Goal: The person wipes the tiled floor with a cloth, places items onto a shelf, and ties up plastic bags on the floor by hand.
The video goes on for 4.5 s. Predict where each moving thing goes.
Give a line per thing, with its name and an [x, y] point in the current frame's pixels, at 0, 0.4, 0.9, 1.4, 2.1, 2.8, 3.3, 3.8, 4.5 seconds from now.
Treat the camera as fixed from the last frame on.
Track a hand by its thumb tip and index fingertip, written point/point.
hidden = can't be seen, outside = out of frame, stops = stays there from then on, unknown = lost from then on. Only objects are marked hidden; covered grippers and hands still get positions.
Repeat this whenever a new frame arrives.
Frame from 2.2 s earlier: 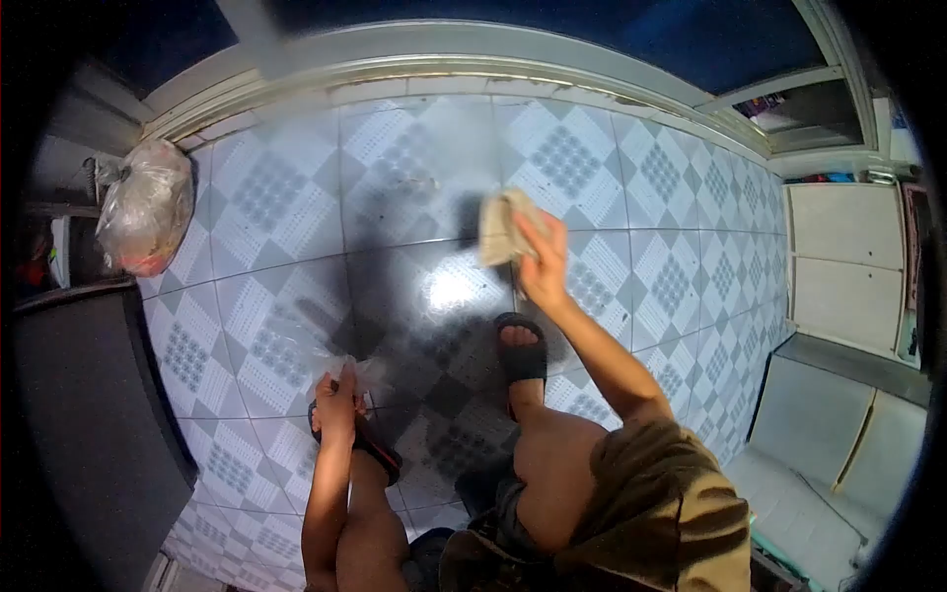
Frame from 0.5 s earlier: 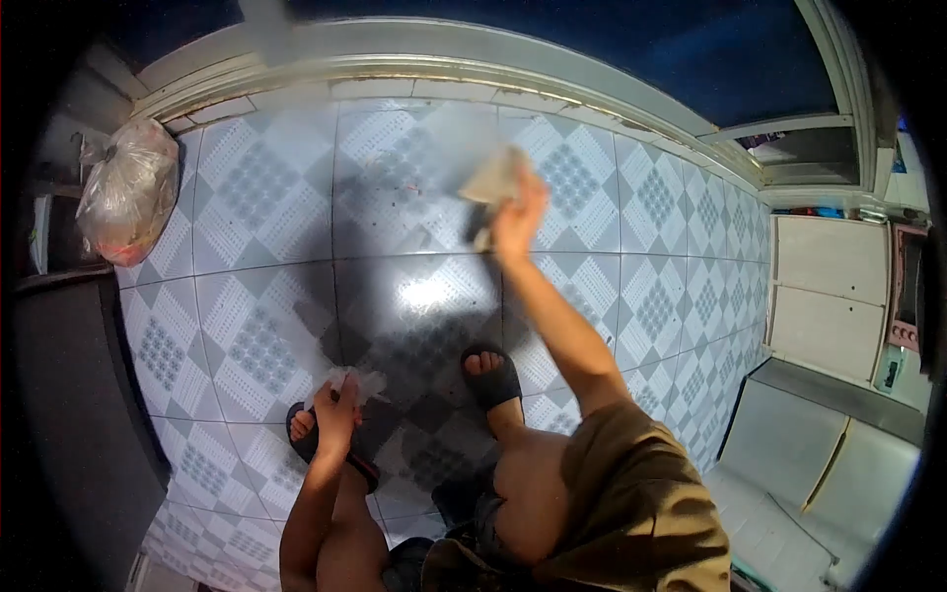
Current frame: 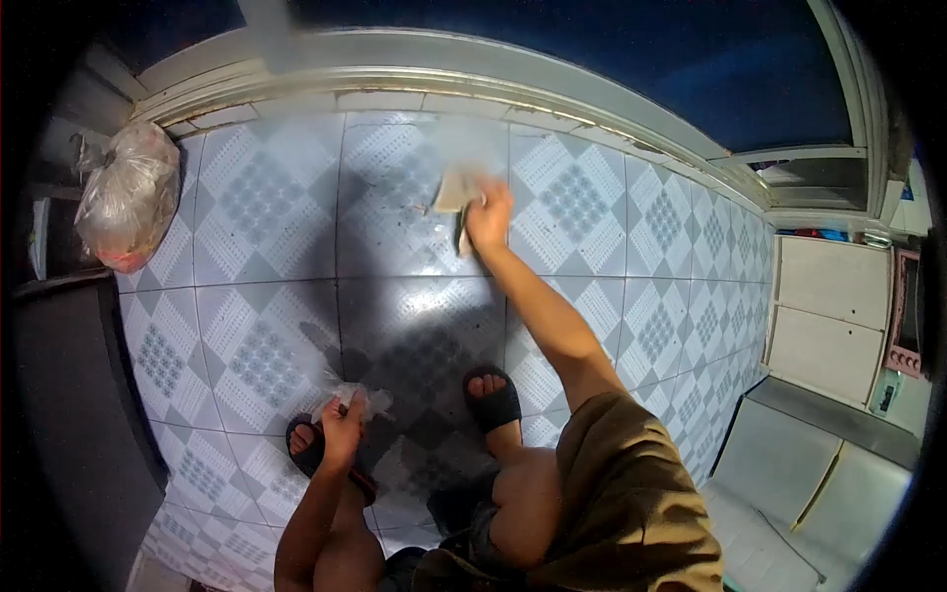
beige cleaning cloth: [459, 198] [435, 131] [544, 182] [337, 202] [343, 201] [341, 141] [209, 387] [182, 293] [143, 391]
crumpled clear plastic wrapper: [355, 400] [323, 405] [307, 405] [327, 402] [313, 386] [286, 409] [241, 460] [243, 480] [231, 474]
left hand: [359, 393]/[361, 406] [327, 398]/[330, 410] [317, 402]/[322, 408] [335, 396]/[340, 407] [312, 379]/[318, 392] [289, 397]/[297, 400] [238, 460]/[244, 457] [238, 482]/[246, 480] [223, 480]/[230, 478]
right hand: [483, 202]/[485, 176] [439, 126]/[452, 113] [556, 196]/[559, 169] [362, 207]/[358, 173] [365, 200]/[356, 176] [351, 148]/[346, 128] [219, 393]/[203, 387] [181, 297]/[177, 287] [143, 399]/[139, 393]

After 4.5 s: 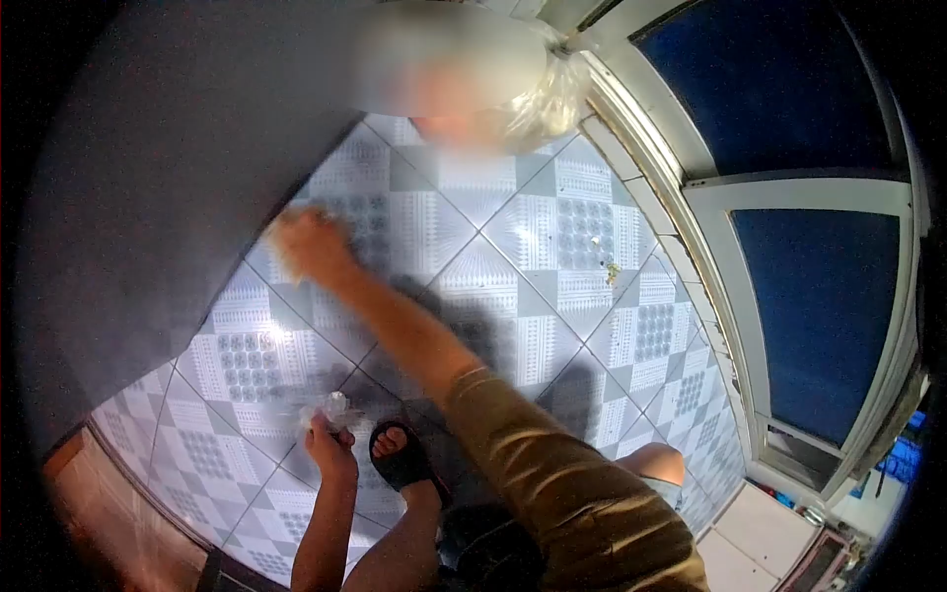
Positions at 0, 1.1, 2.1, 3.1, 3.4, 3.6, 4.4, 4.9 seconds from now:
beige cleaning cloth: [293, 237] [546, 249] stops
crumpled clear plastic wrapper: [333, 413] hidden [786, 360] [806, 347] [848, 429] hidden [519, 375] hidden
left hand: [316, 412]/[324, 414] outside/[691, 589] [796, 342]/[786, 354] [818, 334]/[803, 344] [830, 448]/[801, 452] unknown

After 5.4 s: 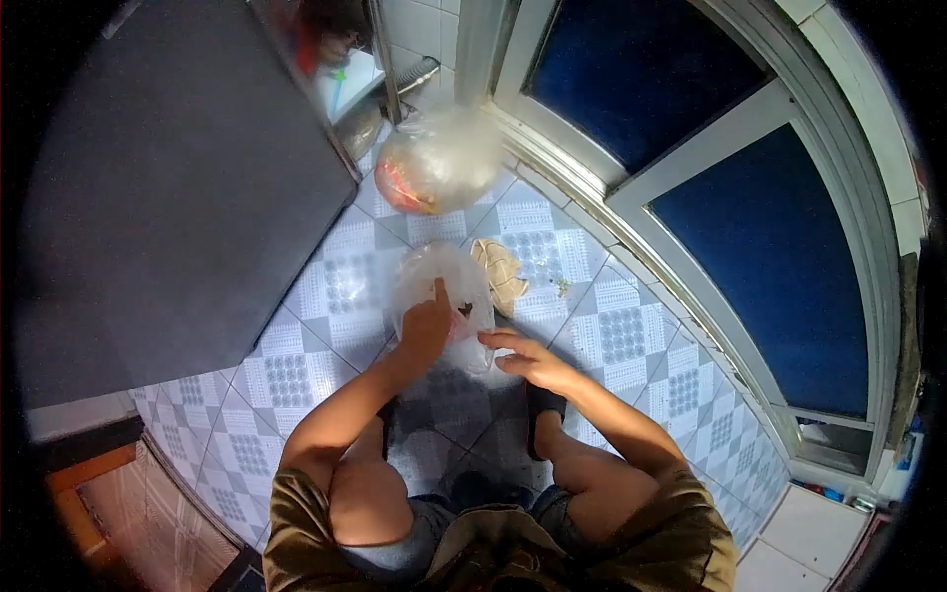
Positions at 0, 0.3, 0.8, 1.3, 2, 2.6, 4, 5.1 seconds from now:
clear bag with food scraps and red lid: [445, 299] [452, 304] [447, 319] [444, 307] stops
large knotted clear trash bag: [436, 164] [436, 164] [436, 164] [428, 160] [418, 172] [413, 175] [420, 173] [422, 181]
left hand: [447, 318]/[437, 282] [429, 298]/[416, 261] [399, 314]/[401, 320] [375, 272]/[374, 258] [430, 161]/[427, 153] [418, 161]/[418, 153] [442, 157]/[441, 146] [436, 165]/[437, 163]
right hand: [500, 367]/[479, 343] [506, 363]/[487, 340] [502, 215]/[501, 205] [456, 117]/[464, 125] [437, 163]/[436, 158] [433, 164]/[434, 161] [468, 151]/[471, 150] [463, 152]/[463, 150]

